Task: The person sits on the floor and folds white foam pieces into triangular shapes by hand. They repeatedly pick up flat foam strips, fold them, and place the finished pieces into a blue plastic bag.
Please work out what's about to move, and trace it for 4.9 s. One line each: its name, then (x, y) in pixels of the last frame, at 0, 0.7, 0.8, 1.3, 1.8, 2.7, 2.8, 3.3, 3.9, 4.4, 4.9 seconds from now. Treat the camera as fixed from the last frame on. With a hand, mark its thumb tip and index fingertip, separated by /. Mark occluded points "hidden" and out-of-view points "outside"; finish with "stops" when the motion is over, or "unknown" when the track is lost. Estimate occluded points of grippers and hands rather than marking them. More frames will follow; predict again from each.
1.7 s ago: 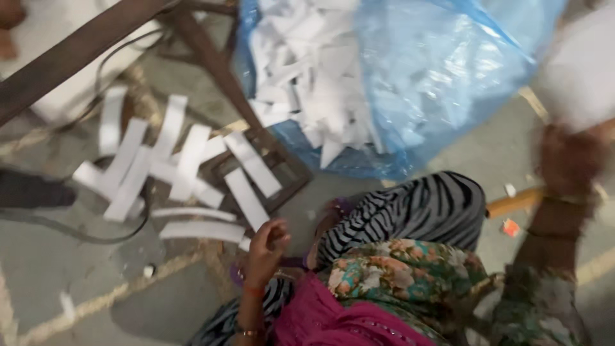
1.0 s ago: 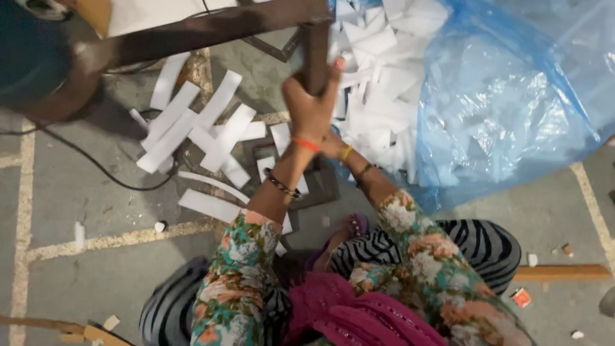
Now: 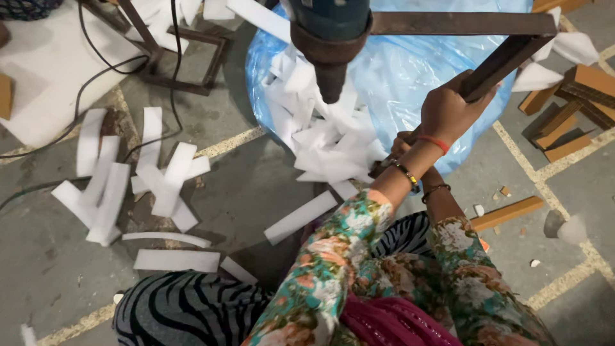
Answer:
heat gun on metal stand: (490, 72) (465, 113) (458, 115) (440, 92) stops
long white foam strip: (300, 218) (300, 218) (300, 218) (300, 218) (300, 218) (300, 218) (300, 218) (305, 185) (288, 172) (321, 175) (334, 176)
small white foam strip: (238, 271) (238, 271) (238, 271) (238, 271) (260, 272) (268, 186) (280, 189) (324, 220) (324, 220) (324, 220) hidden
white foam triangle: hidden hidden hidden hidden hidden hidden hidden (364, 158) (354, 173) (332, 190) (338, 191)
left hand: (497, 89)/(482, 88) (223, 157)/(223, 155) (227, 168)/(226, 169) (176, 194)/(172, 190) (261, 269)/(271, 249) (272, 189)/(257, 188) (283, 190)/(269, 188) (299, 208)/(299, 200) (301, 183)/(300, 180) (320, 180)/(328, 172) (320, 177)/(326, 159)
right hand: (400, 136)/(404, 136) (414, 140)/(417, 147) (417, 142)/(421, 149) (382, 173)/(384, 175) (316, 238)/(323, 223) (320, 255)/(322, 252) (322, 254)/(326, 251) (372, 147)/(372, 142) (363, 186)/(367, 178) (338, 196)/(341, 170) (336, 193)/(346, 171)

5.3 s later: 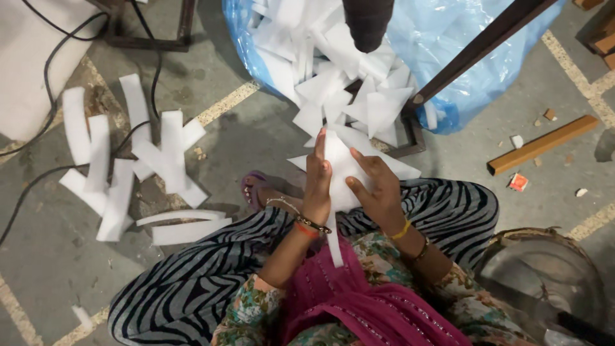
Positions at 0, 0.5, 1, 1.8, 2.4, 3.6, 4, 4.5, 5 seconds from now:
long white foam strip: (332, 197) (324, 196) (308, 228) (310, 217) (317, 196) (304, 160) (306, 92) (289, 160) (270, 208)
white foam triangle: (346, 173) (348, 175) (335, 201) (349, 194) (355, 164) (354, 125) (350, 42) (343, 143) (299, 170)
left hand: (327, 164)/(321, 133) (328, 166)/(322, 136) (316, 191)/(311, 162) (319, 197)/(312, 155) (311, 166)/(325, 124) (286, 126)/(324, 77) (254, 11)/outside (320, 156)/(305, 102) (262, 168)/(272, 158)
right hand: (346, 179)/(353, 149) (349, 191)/(356, 154) (343, 210)/(339, 176) (348, 209)/(353, 172) (357, 179)/(362, 141) (361, 132)/(364, 93) (351, 36)/outside (355, 152)/(352, 112) (340, 154)/(326, 150)

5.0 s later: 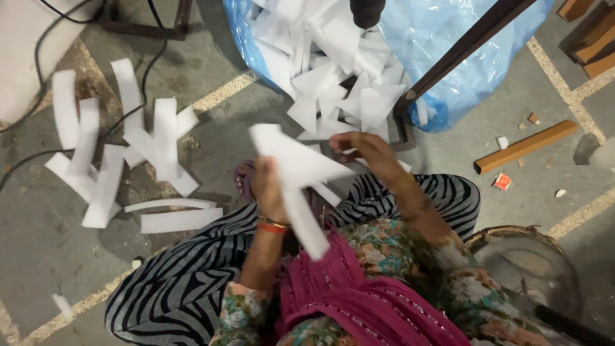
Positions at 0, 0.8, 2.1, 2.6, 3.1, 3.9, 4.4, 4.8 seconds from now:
long white foam strip: (292, 195) (275, 196) (291, 170) (297, 181) (307, 200) stops
white foam triangle: (307, 161) (243, 164) (279, 146) (283, 156) (306, 158) (324, 172) stops
white foam triangle: (301, 160) (301, 160) (294, 204) (339, 177) (312, 203) (316, 210) stops
left hand: (270, 158)/(279, 149) (246, 161)/(262, 148) (285, 162)/(293, 161) (288, 162)/(286, 148) (308, 188)/(294, 144) (324, 182)/(302, 147) (292, 180)/(290, 141) (296, 180)/(296, 144)
right hand: (348, 148)/(334, 144) (313, 215)/(311, 195) (310, 213)/(309, 198) (350, 184)/(351, 156) (314, 209)/(319, 186) (335, 198)/(345, 169) (344, 202)/(340, 167) (346, 201)/(344, 169)

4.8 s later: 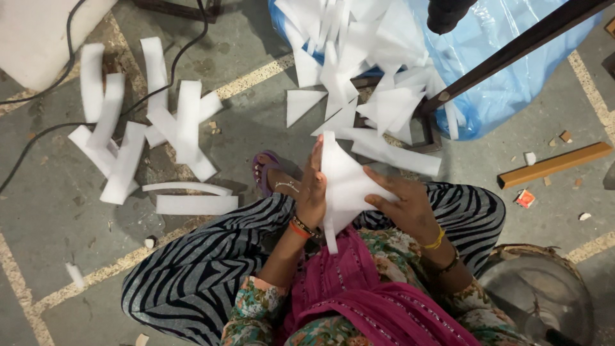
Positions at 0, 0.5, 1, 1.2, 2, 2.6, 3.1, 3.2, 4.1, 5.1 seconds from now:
long white foam strip: (329, 192) (330, 198) (333, 201) (335, 198) (351, 158) (392, 58) (392, 115) (376, 142) (327, 169) (361, 99)
white foam triangle: (348, 168) (349, 166) (350, 169) (352, 168) (378, 139) (433, 9) (431, 85) (407, 116) (348, 151) (329, 129)
white foam triangle: (348, 205) (350, 198) (354, 204) (355, 205) (372, 181) (422, 74) (414, 153) (390, 172) (345, 195) (336, 81)
left hand: (319, 175)/(320, 139) (330, 172)/(329, 138) (333, 180)/(330, 137) (330, 187)/(331, 139) (330, 139)/(361, 89) outside (364, 58)/(387, 2) (364, 107)/(373, 47) (334, 142)/(317, 109) (330, 148)/(317, 137)
right hand: (366, 201)/(367, 169) (364, 200)/(370, 169) (368, 205)/(373, 175) (370, 206)/(376, 175) (388, 155)/(394, 128) outside (450, 93)/(446, 60) (420, 134)/(424, 103) (357, 164)/(358, 136) (351, 150)/(346, 138)

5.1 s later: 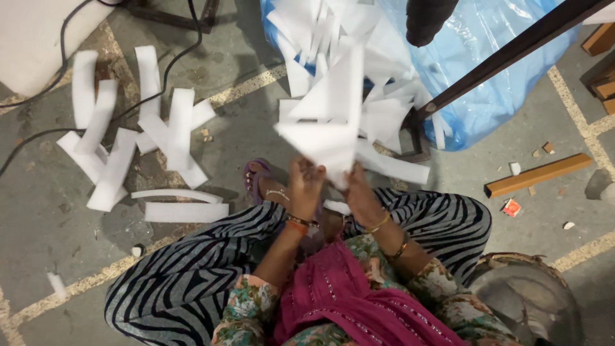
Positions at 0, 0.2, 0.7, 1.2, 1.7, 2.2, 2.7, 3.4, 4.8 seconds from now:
long white foam strip: (354, 115) (366, 118) (389, 155) (369, 159) (360, 160) (360, 162) (366, 163) (396, 123) (356, 172)
white foam triangle: (322, 144) (318, 146) (348, 168) (340, 166) (342, 168) (343, 171) (350, 174) (370, 134) (345, 177)
white foam triangle: (329, 96) (335, 96) (370, 135) (358, 140) (353, 140) (353, 140) hidden hidden hidden
left hand: (323, 164)/(309, 153) (318, 161)/(314, 157) (340, 173)/(335, 161) (337, 170)/(320, 137) (340, 173)/(328, 138) (342, 175)/(333, 140) (341, 171)/(339, 145) (359, 126)/(365, 91) (346, 171)/(335, 140)
right hand: (344, 167)/(338, 153) (348, 166)/(356, 145) (394, 153)/(412, 127) (369, 160)/(379, 140) (363, 164)/(368, 146) (364, 166)/(368, 148) (379, 171)/(373, 148) (426, 145)/(400, 107) (358, 186)/(364, 157)

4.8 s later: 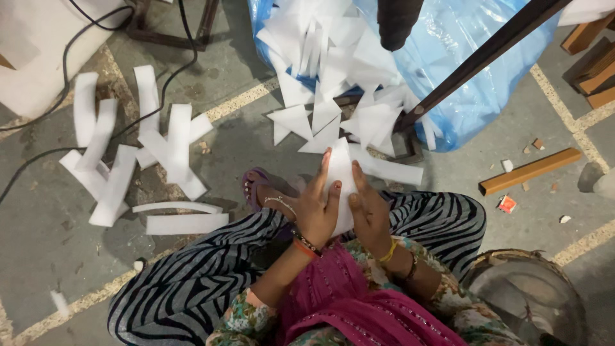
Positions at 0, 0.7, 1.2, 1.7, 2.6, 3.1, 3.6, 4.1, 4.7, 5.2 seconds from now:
long white foam strip: (349, 183) (362, 197) (340, 184) (334, 178) (343, 169) (336, 164) (349, 170) (339, 177) (335, 179) (346, 183)
white foam triangle: (338, 187) (345, 209) (328, 204) (355, 177) (333, 160) (328, 156) (341, 161) hidden hidden hidden
left hand: (340, 182)/(327, 152) (350, 192)/(339, 163) (344, 218)/(364, 196) (325, 201)/(338, 192) (328, 180)/(313, 158) (328, 179)/(302, 149) (343, 191)/(321, 153) (332, 191)/(309, 154) (320, 182)/(310, 153) (322, 178)/(323, 155)
right hand: (352, 196)/(357, 167) (367, 189)/(353, 154) (362, 155)/(358, 131) (362, 160)/(342, 157) (349, 172)/(345, 153) (348, 173)/(344, 153) (364, 179)/(353, 151) (347, 181)/(341, 154) (346, 185)/(338, 153) (366, 194)/(350, 156)

